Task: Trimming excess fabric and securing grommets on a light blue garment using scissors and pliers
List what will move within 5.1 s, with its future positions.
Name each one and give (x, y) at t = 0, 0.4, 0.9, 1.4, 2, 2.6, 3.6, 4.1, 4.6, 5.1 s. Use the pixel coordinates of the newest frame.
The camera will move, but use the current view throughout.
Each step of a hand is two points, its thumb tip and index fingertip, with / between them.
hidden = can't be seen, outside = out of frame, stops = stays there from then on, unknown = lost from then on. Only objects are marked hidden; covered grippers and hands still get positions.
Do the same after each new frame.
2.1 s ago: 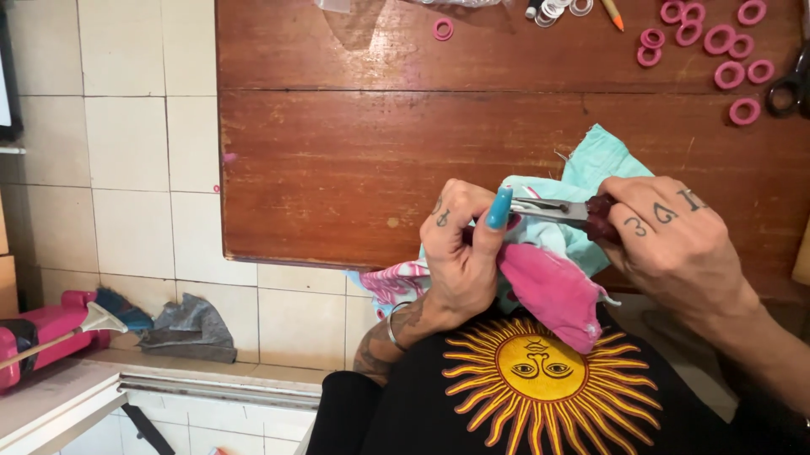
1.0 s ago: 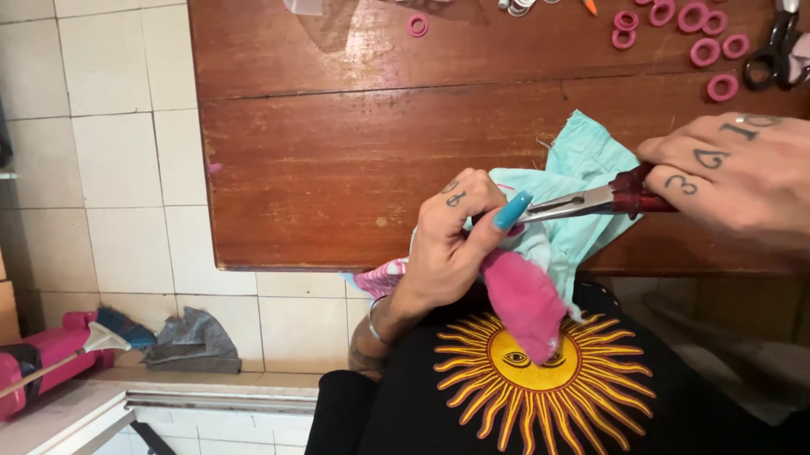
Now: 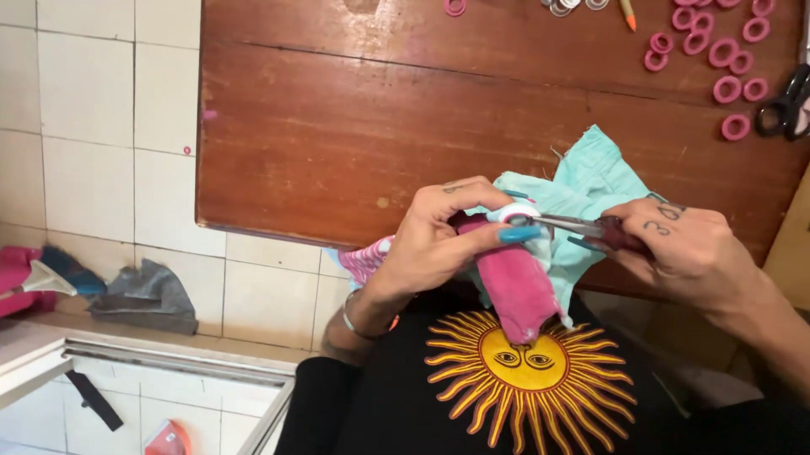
light blue and pink garment with grommets: (538, 234) (545, 236) (540, 244) (540, 245) (544, 246) (535, 234) (533, 239) (528, 253) (524, 262) (513, 268)
red-handled needle-nose pliers: (600, 230) (616, 210) (606, 232) (612, 233) (602, 231) (557, 223) (628, 195) (612, 255) (599, 251) (588, 253)
left hand: (515, 230)/(523, 211) (527, 234)/(529, 216) (531, 248)/(521, 230) (530, 247)/(521, 233) (527, 260)/(528, 247) (497, 215)/(490, 212) (493, 204)/(491, 215) (523, 231)/(499, 251) (527, 247)/(506, 265) (524, 255)/(489, 263)
right hand: (601, 245)/(613, 229) (615, 242)/(641, 233) (612, 250)/(628, 235) (625, 250)/(631, 240) (622, 235)/(634, 228) (561, 248)/(570, 236) (646, 198)/(633, 189) (643, 285)/(610, 259) (630, 278)/(596, 253) (617, 276)/(594, 254)

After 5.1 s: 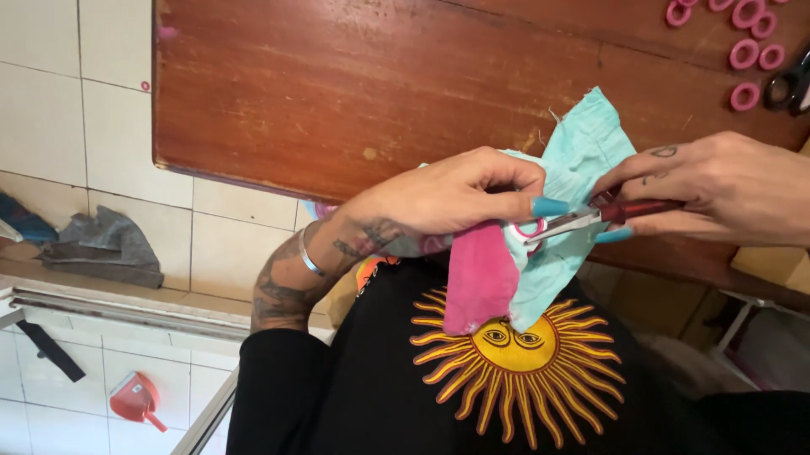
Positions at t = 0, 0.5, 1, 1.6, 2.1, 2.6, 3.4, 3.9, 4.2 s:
light blue and pink garment with grommets: (532, 221) (534, 220) (538, 225) (540, 221) (547, 218) (547, 212) (548, 214) (573, 195) (575, 196)
red-handled needle-nose pliers: (600, 214) (592, 225) (595, 217) (596, 217) (597, 218) (616, 213) (603, 204) (644, 252) (644, 241)
left hand: (546, 206)/(504, 215) (544, 213)/(506, 223) (543, 210)/(508, 222) (530, 210)/(503, 215) (535, 203)/(507, 215) (532, 209)/(526, 200) (506, 229)/(535, 201) (550, 193)/(557, 178) (567, 198)/(569, 178)
right hand: (630, 239)/(606, 215) (616, 247)/(609, 227) (620, 242)/(595, 219) (615, 240)/(604, 219) (616, 241)/(605, 218) (636, 233)/(622, 207) (620, 222)/(615, 208) (663, 284)/(645, 248) (655, 272)/(653, 275)

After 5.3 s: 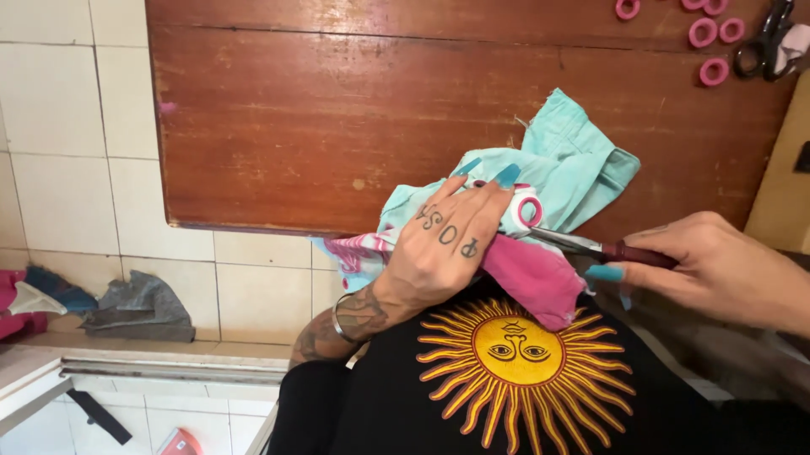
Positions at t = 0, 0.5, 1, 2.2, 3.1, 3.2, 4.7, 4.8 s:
light blue and pink garment with grommets: (521, 202) (503, 204) (437, 214) (600, 313) (525, 133) (520, 129) (536, 142) (539, 134)
red-handled needle-nose pliers: (604, 252) (699, 112) (728, 99) stops
left hand: (490, 220)/(506, 193) (418, 177)/(433, 146) (400, 223)/(468, 122) (399, 350)/(415, 320) (370, 107)/(353, 107) (377, 109)/(361, 106) (412, 123)/(416, 113) (413, 122)/(417, 116)
right hand: (615, 278)/(624, 277) (696, 137)/(729, 140) (548, 170)/(549, 127) unknown

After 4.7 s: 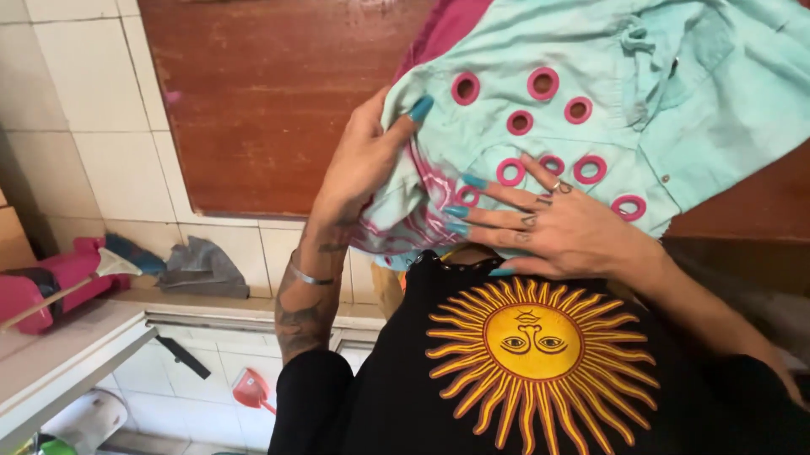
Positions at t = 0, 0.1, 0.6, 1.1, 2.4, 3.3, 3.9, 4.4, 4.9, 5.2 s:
light blue and pink garment with grommets: (570, 126) (572, 118) (568, 108) (570, 104) (589, 123) (584, 116) (582, 105) (568, 107) (568, 98) (580, 95)
black-handled scissors: outside outside outside outside outside hidden hidden hidden (679, 153) (637, 153)
left hand: (420, 112)/(427, 96) (420, 112)/(427, 100) (439, 148)/(430, 115) (460, 89)/(465, 79) (455, 187)/(446, 160) (450, 179)/(442, 152) (439, 134)/(439, 140) (460, 171)/(446, 169) (446, 153)/(443, 174) (450, 155)/(424, 187)
right hand: (504, 268)/(470, 230) (518, 241)/(495, 194) (522, 208)/(515, 143) (561, 169)/(545, 89) outside outside unknown

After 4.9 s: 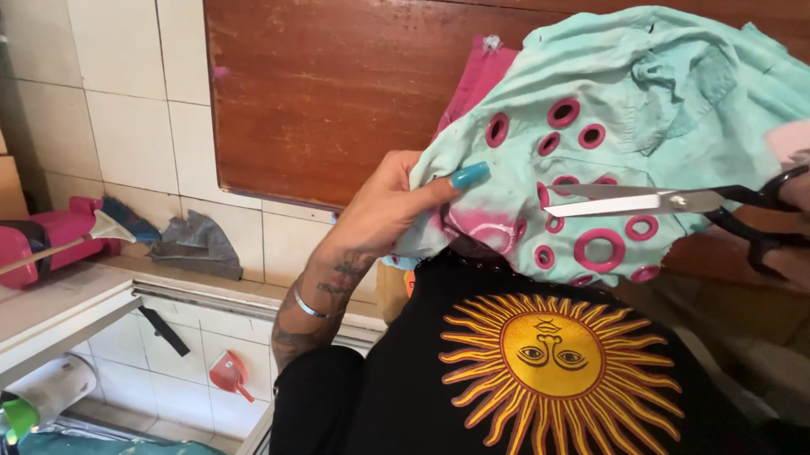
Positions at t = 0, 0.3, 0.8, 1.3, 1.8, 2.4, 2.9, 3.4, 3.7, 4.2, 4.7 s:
light blue and pink garment with grommets: (595, 145) (607, 146) (612, 147) (609, 148) (610, 145) (596, 146) (590, 148) (583, 153) stops
black-handled scissors: (683, 201) (644, 197) (636, 193) (673, 220) (603, 265) (608, 254) (611, 246) (635, 194) (637, 190) (630, 175) (629, 177)
left hand: (472, 179)/(465, 198) (476, 182)/(447, 209) (481, 186)/(454, 210) (473, 179)/(472, 196) (469, 184)/(463, 198) (469, 187)/(455, 203) (464, 189)/(450, 204) (461, 191)/(464, 204) (469, 189)/(454, 206) (466, 185)/(461, 201) (463, 187)/(460, 203)
right hand: (758, 241)/(738, 220) (746, 232)/(753, 207) (717, 193)/(768, 198) (697, 310)/(723, 263) (638, 336)/(665, 311) (640, 321)/(664, 300) (641, 314)/(664, 288) (683, 218)/(710, 182) (685, 209)/(724, 175) (727, 175)/(720, 152) (699, 179)/(725, 159)

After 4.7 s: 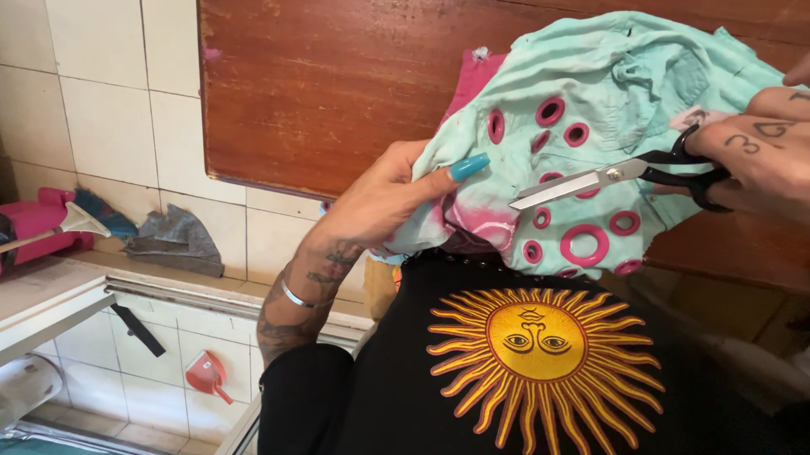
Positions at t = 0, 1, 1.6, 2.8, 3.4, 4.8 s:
light blue and pink garment with grommets: (586, 142) (597, 145) (594, 141) (569, 151) (530, 165) (610, 139)
black-handled scissors: (616, 172) (616, 204) (645, 184) (615, 178) (610, 173) (637, 233)
left hand: (464, 170)/(460, 188) (476, 171)/(478, 190) (469, 172)/(480, 178) (463, 193)/(457, 212) (462, 203)/(435, 212) (509, 182)/(523, 196)
right hand: (683, 173)/(707, 154) (670, 216)/(697, 195) (690, 214)/(694, 188) (639, 165)/(680, 148) (666, 150)/(683, 117) (623, 273)/(693, 268)

